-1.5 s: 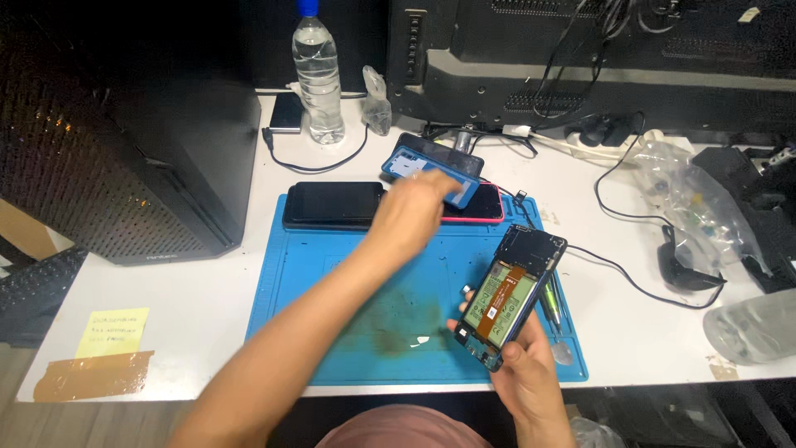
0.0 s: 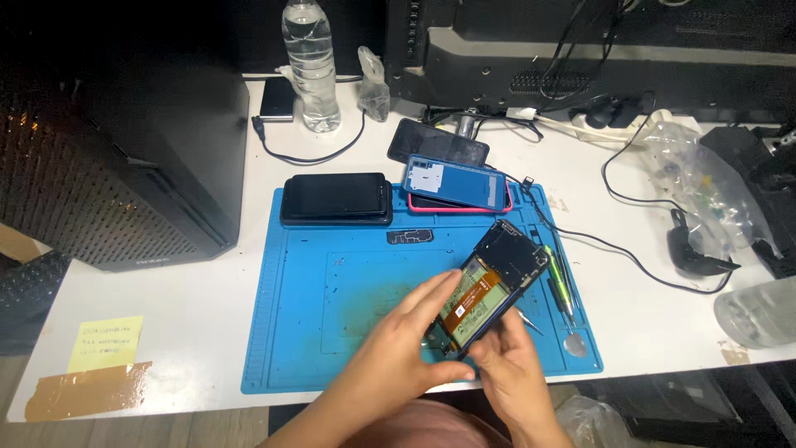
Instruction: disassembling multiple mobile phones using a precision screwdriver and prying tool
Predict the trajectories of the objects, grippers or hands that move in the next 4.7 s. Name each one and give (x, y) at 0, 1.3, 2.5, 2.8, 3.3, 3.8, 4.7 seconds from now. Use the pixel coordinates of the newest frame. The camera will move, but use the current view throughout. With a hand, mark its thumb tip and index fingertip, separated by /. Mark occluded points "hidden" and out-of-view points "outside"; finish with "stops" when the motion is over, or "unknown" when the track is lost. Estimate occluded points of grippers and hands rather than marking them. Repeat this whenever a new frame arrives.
opened phone with exposed battery: (485, 292) (441, 324) (421, 322) (420, 321) (420, 322) (435, 323) (432, 321)
silver precision screwdriver: hidden (510, 271) (397, 260) (394, 261) (400, 265) (508, 276) (541, 303)
black motherboard cover plate: (512, 251) (471, 322) hidden hidden hidden (473, 319) (476, 321)
left hand: (471, 376)/(459, 274) (420, 363)/(427, 263) (388, 362)/(378, 272) (388, 360)/(378, 271) (390, 359)/(372, 268) (435, 367)/(433, 293) (471, 350)/(478, 288)
right hand: (476, 349)/(477, 290) (506, 292)/(529, 233) (397, 275)/(400, 225) (393, 282)/(395, 233) (400, 283)/(408, 235) (504, 287)/(539, 247) (531, 316)/(576, 278)

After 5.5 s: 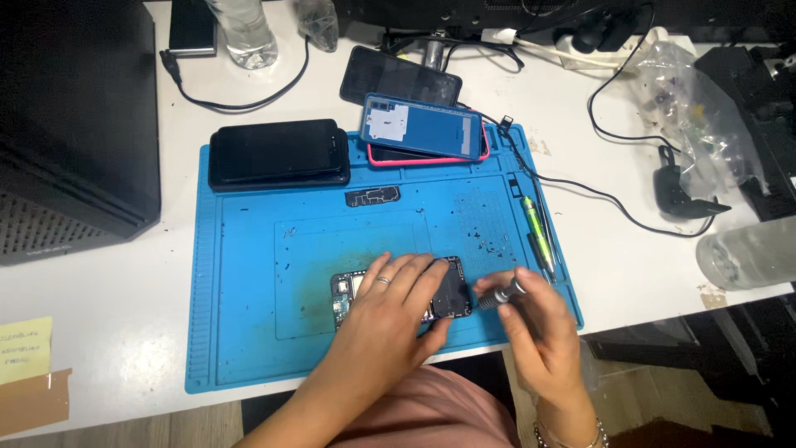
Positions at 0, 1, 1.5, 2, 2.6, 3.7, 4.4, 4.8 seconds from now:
right hand: (507, 312)/(517, 272) (488, 313)/(520, 266) (510, 306)/(519, 262) (515, 302)/(525, 262) (504, 314)/(530, 262) (517, 304)/(535, 265) (520, 306)/(537, 270) (514, 302)/(536, 262)

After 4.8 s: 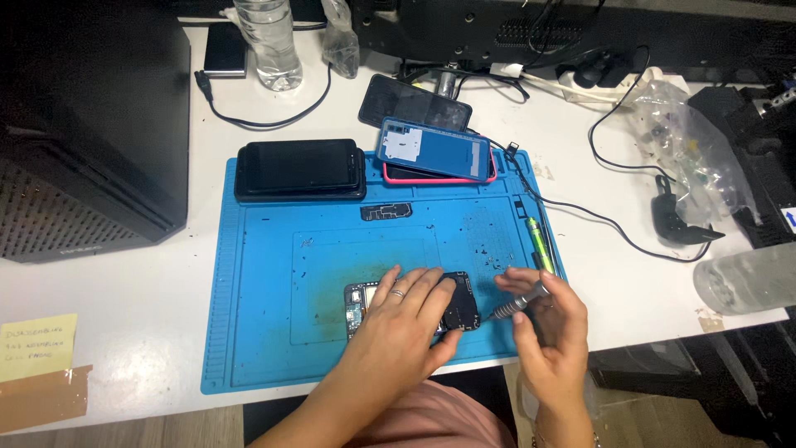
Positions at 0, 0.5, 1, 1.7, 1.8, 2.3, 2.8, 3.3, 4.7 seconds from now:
silver precision screwdriver: (517, 304) (519, 248) (508, 250) (508, 250) (509, 251) (550, 253) (551, 250) (529, 240) (484, 180)
black motherboard cover plate: (461, 302) (464, 303) (465, 304) (464, 303) (466, 303) (459, 293) (452, 246) (441, 234) (438, 239)
left hand: (457, 331)/(453, 286) (458, 332)/(456, 285) (461, 334)/(459, 285) (460, 335)/(460, 284) (460, 334)/(461, 284) (461, 321)/(447, 272) (461, 243)/(447, 244) (432, 213)/(438, 214) (428, 214)/(432, 216)
right hand: (521, 314)/(542, 276) (510, 261)/(549, 217) (499, 263)/(536, 221) (499, 264)/(536, 222) (500, 264)/(537, 224) (538, 262)/(596, 234) (538, 260)/(596, 228) (519, 250)/(567, 209) (477, 195)/(508, 147)

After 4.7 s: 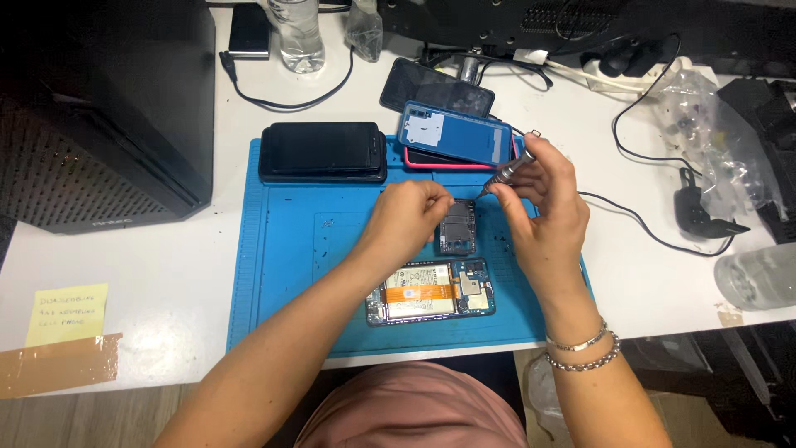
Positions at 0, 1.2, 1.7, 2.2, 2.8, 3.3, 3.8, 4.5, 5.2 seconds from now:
silver precision screwdriver: (507, 169) (508, 183) (498, 190) (496, 192) (497, 191) (494, 192) (495, 192) (494, 193) (490, 201)
left hand: (447, 203)/(451, 205) (440, 200)/(446, 204) (439, 198)/(444, 204) (439, 199)/(443, 207) (438, 199)/(442, 204) (438, 199)/(442, 205) (437, 198)/(441, 207) (435, 198)/(441, 207) (431, 195)/(438, 204)
right hand: (499, 184)/(534, 136) (498, 202)/(532, 150) (493, 205)/(522, 152) (493, 206)/(521, 154) (495, 206)/(525, 155) (490, 208)/(518, 156) (490, 207)/(517, 156) (491, 207)/(520, 158) (482, 216)/(506, 161)

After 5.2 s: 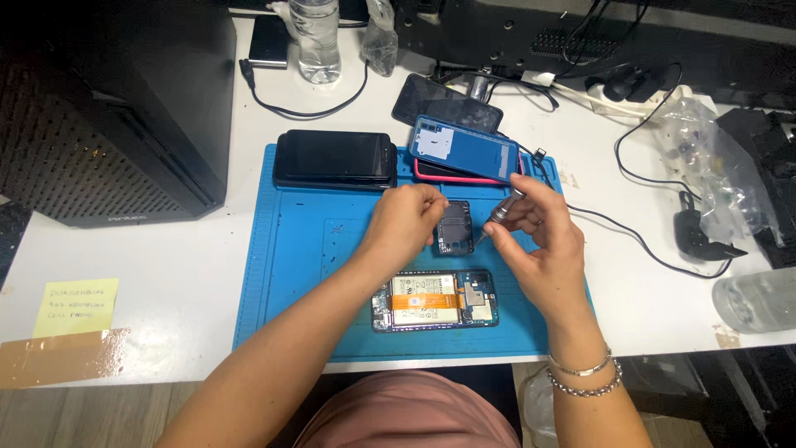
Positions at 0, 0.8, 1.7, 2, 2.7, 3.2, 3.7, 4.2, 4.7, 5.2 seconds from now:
silver precision screwdriver: (500, 213) (518, 207) (648, 274) (642, 276) (631, 275) (621, 272) (622, 275) (617, 275) (603, 278) (562, 290)
black motherboard cover plate: (454, 228) (452, 226) (554, 322) (555, 325) (529, 324) stops
small black speaker cover strip: hidden hidden hidden hidden (423, 207) (381, 308) stops
left hand: (441, 205)/(447, 214) (439, 205)/(446, 208) (521, 295)/(528, 289) (513, 312)/(513, 313) (407, 213)/(421, 208) (373, 299)/(385, 281) (383, 316)/(383, 280) (387, 338)/(387, 293) (390, 339)/(387, 291) (390, 336)/(387, 319)
right hand: (492, 227)/(517, 176) (509, 218)/(549, 171) (635, 274)/(705, 264) (631, 278)/(698, 264) (616, 277)/(686, 264) (612, 273)/(675, 261) (611, 272)/(671, 262) (606, 274)/(671, 260) (593, 279)/(659, 267) (541, 290)/(610, 277)

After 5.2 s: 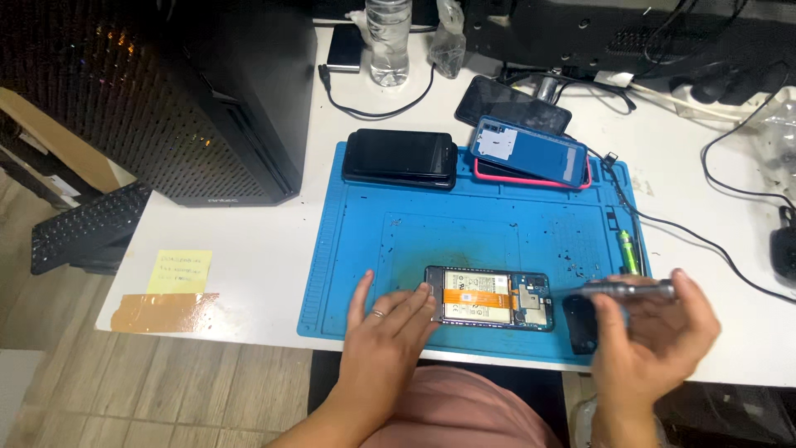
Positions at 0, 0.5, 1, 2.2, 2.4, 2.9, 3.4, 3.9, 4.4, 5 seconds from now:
silver precision screwdriver: (622, 289) (538, 291) (534, 291) (427, 177) (425, 179) (428, 179) (470, 224) stops
small black speaker cover strip: (434, 290) (434, 294) (437, 297) (432, 283) (431, 283) (430, 283) (433, 281) (435, 281) (435, 281) (436, 274)
left hand: (437, 318)/(435, 301) (438, 342)/(434, 324) (457, 325)/(442, 288) (503, 365)/(499, 308) (504, 362)/(495, 311) (499, 357)/(486, 328) (476, 353)/(461, 336) (478, 353)/(459, 336) (480, 354)/(461, 336) (474, 326)/(462, 292)
right hand: (597, 289)/(678, 276) (529, 302)/(580, 260) (529, 303)/(574, 257) (420, 185)/(439, 143) (419, 187)/(437, 145) (422, 191)/(440, 143) (461, 236)/(486, 188) stops

